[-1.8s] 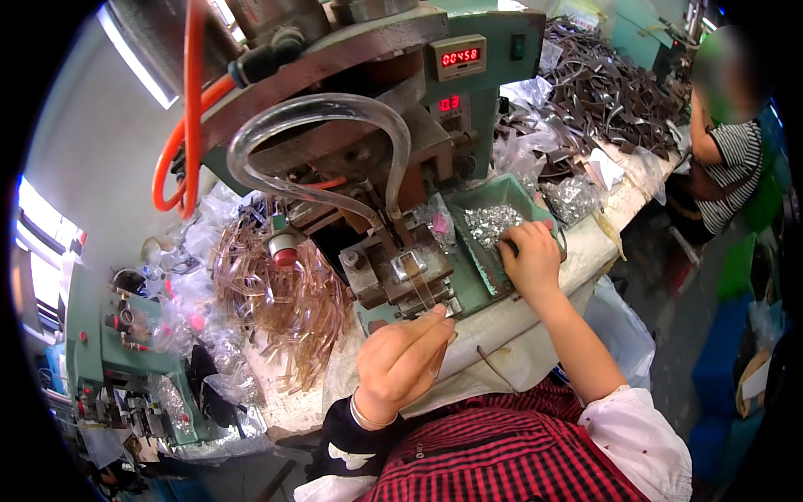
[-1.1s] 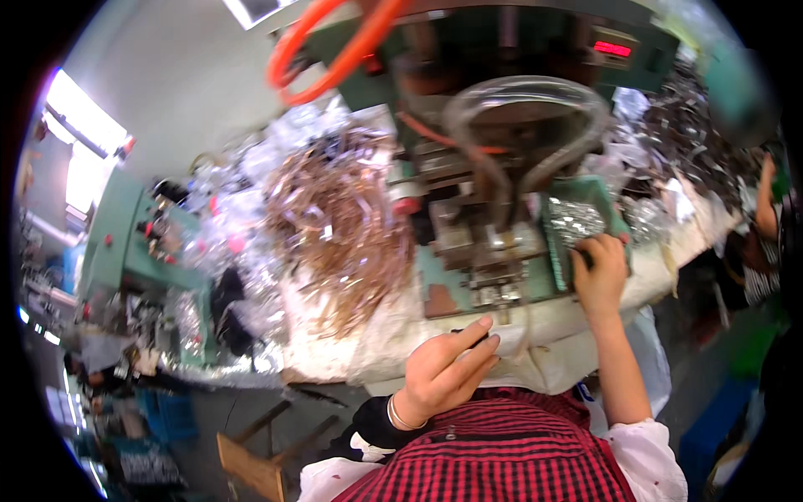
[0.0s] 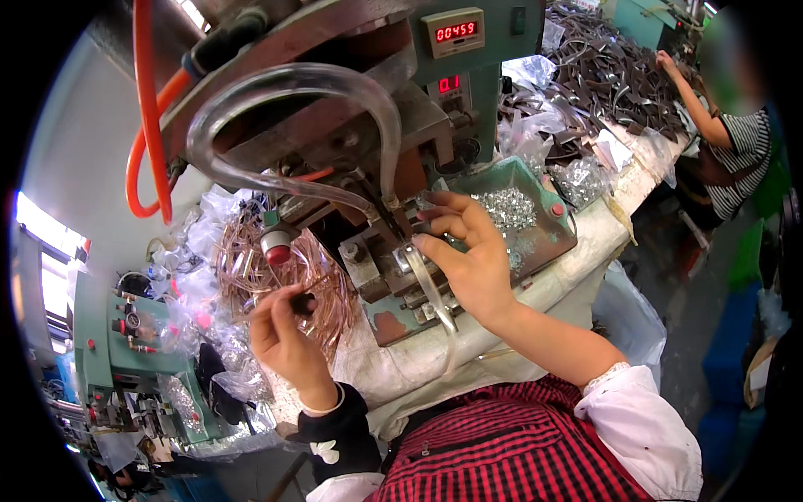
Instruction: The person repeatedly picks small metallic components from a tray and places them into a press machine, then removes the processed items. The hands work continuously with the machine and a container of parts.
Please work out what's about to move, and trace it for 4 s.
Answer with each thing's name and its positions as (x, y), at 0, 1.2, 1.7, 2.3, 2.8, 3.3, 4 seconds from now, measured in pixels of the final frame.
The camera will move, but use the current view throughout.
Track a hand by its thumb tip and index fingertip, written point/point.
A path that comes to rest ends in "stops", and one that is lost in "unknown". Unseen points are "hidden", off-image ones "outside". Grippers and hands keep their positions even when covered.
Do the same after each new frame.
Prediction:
translucent plastic strip: (289, 299) (441, 313) (441, 313) (441, 313) hidden hidden hidden
translucent plastic strip: hidden hidden hidden (290, 307) (435, 301) (446, 313) (463, 310)
left hand: (276, 298)/(285, 291) (392, 369)/(389, 355) (250, 295)/(251, 290) (279, 304)/(285, 295) (449, 311)/(447, 308) (453, 305)/(452, 301) (288, 293)/(287, 292)
right hand: (420, 241)/(433, 196) (527, 243)/(527, 240) (526, 240)/(523, 232) (425, 237)/(440, 192) (505, 250)/(501, 223) (527, 251)/(530, 243) (527, 231)/(524, 225)

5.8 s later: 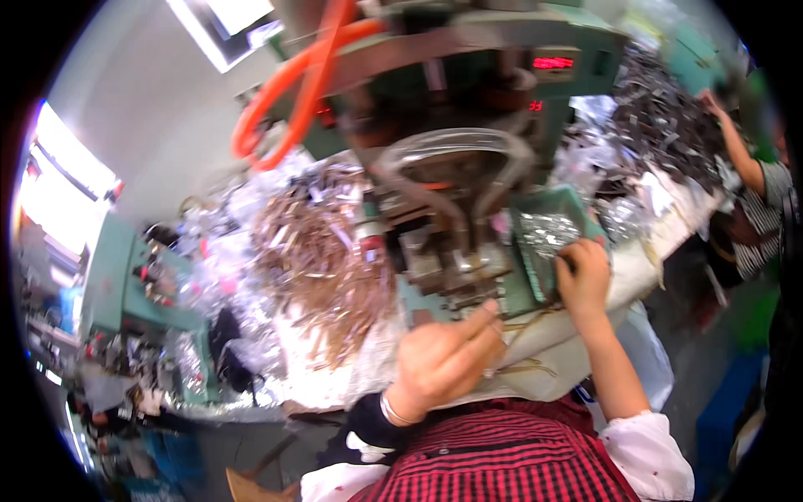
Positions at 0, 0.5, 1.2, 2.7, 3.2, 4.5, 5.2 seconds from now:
translucent plastic strip: hidden hidden (333, 292) (497, 315) (497, 315) hidden hidden
translucent plastic strip: hidden hidden hidden hidden (312, 271) (344, 300) (331, 234)
small silver metal piece: hidden hidden hidden (572, 238) (500, 221) hidden hidden
left hand: (484, 336)/(493, 325) (317, 247)/(305, 249) (330, 292)/(332, 283) (299, 236)/(296, 231) (337, 280)/(336, 273) (385, 298)/(375, 270) (352, 223)/(353, 210)
right hand: (560, 258)/(565, 256) (546, 245)/(547, 236) (479, 243)/(490, 210) (582, 245)/(581, 238) (515, 228)/(515, 216) (569, 228)/(568, 217) (478, 246)/(480, 210)

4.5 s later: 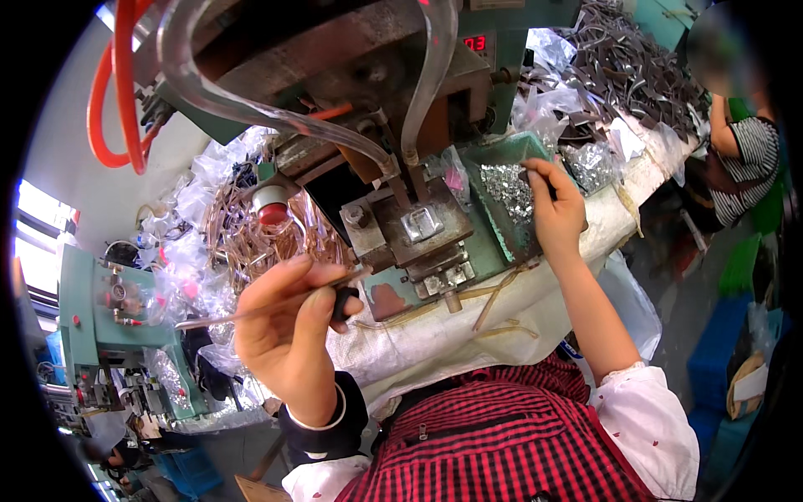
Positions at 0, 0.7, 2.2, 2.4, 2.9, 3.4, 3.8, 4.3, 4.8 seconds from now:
translucent plastic strip: (274, 305) (233, 235) (463, 285) (463, 285) hidden hidden hidden hidden hidden
translucent plastic strip: hidden hidden hidden (252, 269) (249, 287) (446, 289) (454, 292) (462, 292) (462, 292)
small silver metal piece: hidden hidden (503, 177) (508, 196) (421, 202) hidden hidden hidden hidden
left hand: (319, 294)/(300, 263) (254, 217)/(258, 200) (360, 325)/(348, 324) (271, 275)/(264, 289) (269, 264)/(258, 258) (458, 289)/(457, 286) (459, 280)/(460, 278) (235, 331)/(228, 329) (284, 263)/(276, 273)
right hand: (531, 177)/(528, 165) (423, 212)/(421, 170) (503, 182)/(502, 173) (511, 205)/(506, 192) (428, 207)/(440, 164) (488, 201)/(489, 151) (536, 220)/(547, 205) (519, 188)/(523, 183) (552, 223)/(554, 214)

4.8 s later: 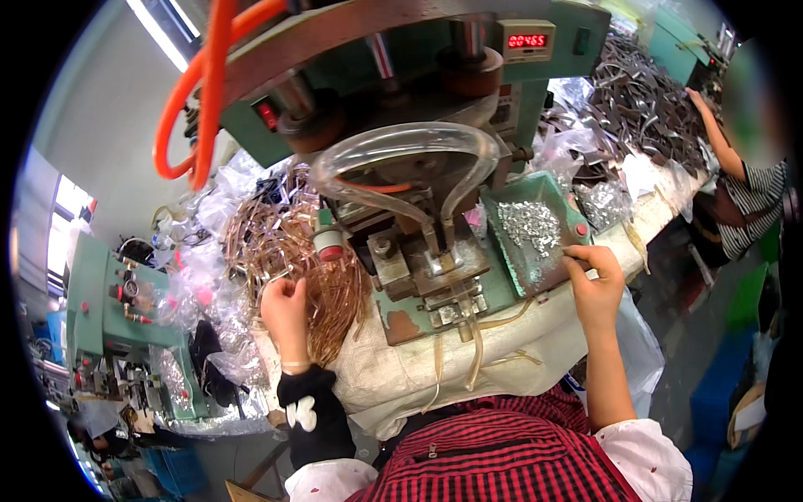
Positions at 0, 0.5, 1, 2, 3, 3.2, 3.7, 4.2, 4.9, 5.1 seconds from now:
translucent plastic strip: (284, 275) (270, 310) (461, 316) (481, 314) hidden hidden hidden hidden hidden hidden
translucent plastic strip: hidden hidden hidden hidden (393, 349) (466, 326) (468, 332) (472, 325) (472, 325) hidden
translucent plastic strip: hidden hidden hidden hidden hidden hidden hidden hidden (306, 273) (304, 293)
small silver metal piece: (565, 251) (440, 240) hidden hidden hidden hidden hidden hidden hidden hidden
left hand: (300, 281)/(292, 290) (269, 290)/(280, 273) (472, 305)/(477, 307) (268, 271)/(266, 264) (411, 343)/(406, 340) (471, 332)/(475, 326) (472, 341)/(473, 328) (305, 275)/(297, 277) (309, 282)/(308, 278) (272, 317)/(279, 302)
right hand: (562, 261)/(565, 252) (445, 246)/(458, 203) (535, 211)/(544, 174) (535, 229)/(534, 220) (457, 277)/(463, 221) (505, 228)/(510, 181) (556, 255)/(556, 249) (541, 227)/(543, 213) (453, 242)/(466, 203) (442, 246)/(453, 205)

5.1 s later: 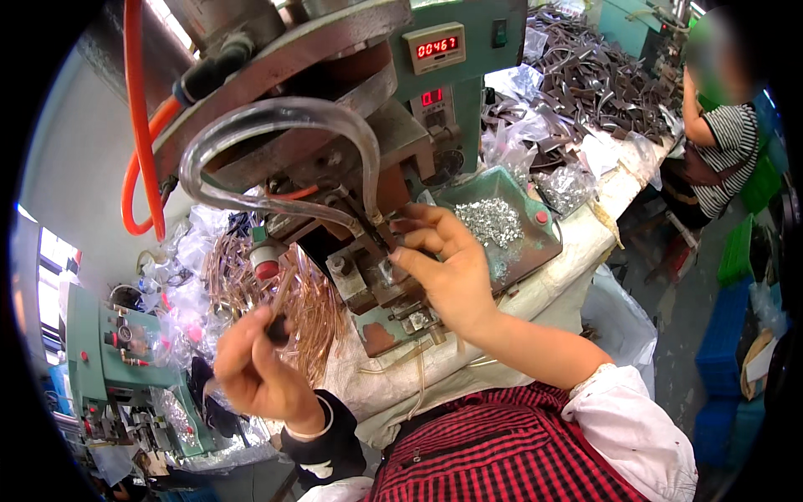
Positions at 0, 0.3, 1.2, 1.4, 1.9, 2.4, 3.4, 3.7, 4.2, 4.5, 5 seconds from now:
translucent plastic strip: (271, 314) (409, 330) (430, 324) (430, 324) (430, 324) hidden hidden hidden hidden hidden hidden
translucent plastic strip: hidden hidden hidden hidden (281, 286) (335, 380) (427, 327) (427, 327) (427, 327) hidden hidden
translucent plastic strip: hidden hidden hidden hidden hidden hidden hidden hidden (258, 284) (252, 333) (434, 319)
left hand: (247, 338)/(252, 325) (417, 335)/(414, 331) (289, 349)/(286, 344) (266, 302)/(265, 295) (295, 293)/(294, 291) (361, 363)/(344, 361) (324, 347)/(318, 341) (275, 309)/(272, 306) (272, 299)/(265, 286) (254, 327)/(263, 310) (434, 311)/(434, 312)
right hand: (396, 256)/(402, 215) (429, 267)/(418, 212) (515, 238)/(514, 229) (495, 234)/(495, 225) (429, 252)/(428, 229) (403, 272)/(411, 219) (512, 244)/(516, 239) (501, 237)/(500, 229) (420, 251)/(421, 225) (396, 260)/(402, 216) (512, 205)/(517, 180)

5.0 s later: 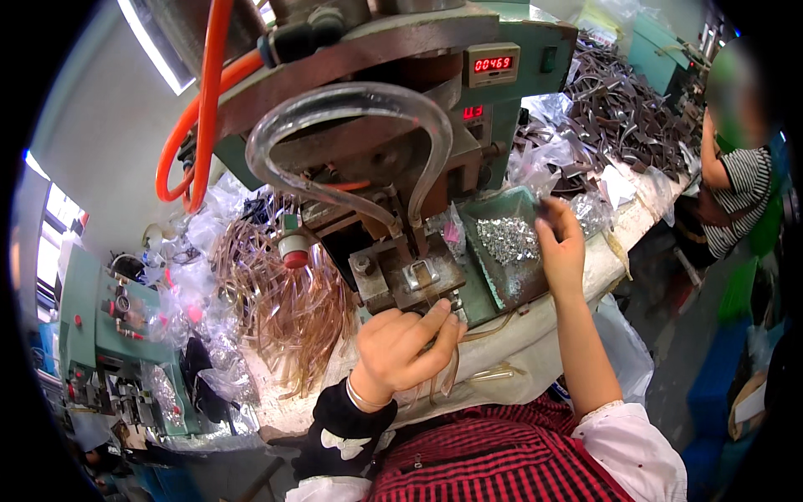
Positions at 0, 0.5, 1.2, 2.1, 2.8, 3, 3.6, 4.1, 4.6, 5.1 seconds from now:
translucent plastic strip: hidden hidden (236, 313) (436, 327) (433, 333) (445, 335) (445, 335) (445, 335) hidden hidden
translucent plastic strip: hidden hidden hidden hidden hidden hidden hidden (287, 275) (432, 331) (442, 339)
left hand: (449, 321)/(451, 322) (413, 369)/(416, 354) (246, 320)/(245, 323) (430, 337)/(432, 334) (450, 337)/(451, 326) (384, 385)/(381, 375) (274, 317)/(271, 307) (281, 290)/(283, 280) (428, 338)/(434, 334) (445, 322)/(450, 320)
right hand: (531, 226)/(538, 202) (509, 245)/(517, 245) (542, 259)/(544, 251) (489, 269)/(474, 245) (520, 269)/(524, 264) (526, 260)/(529, 259) (555, 259)/(552, 250) (427, 262)/(439, 224) (488, 258)/(484, 232) (526, 269)/(527, 259)

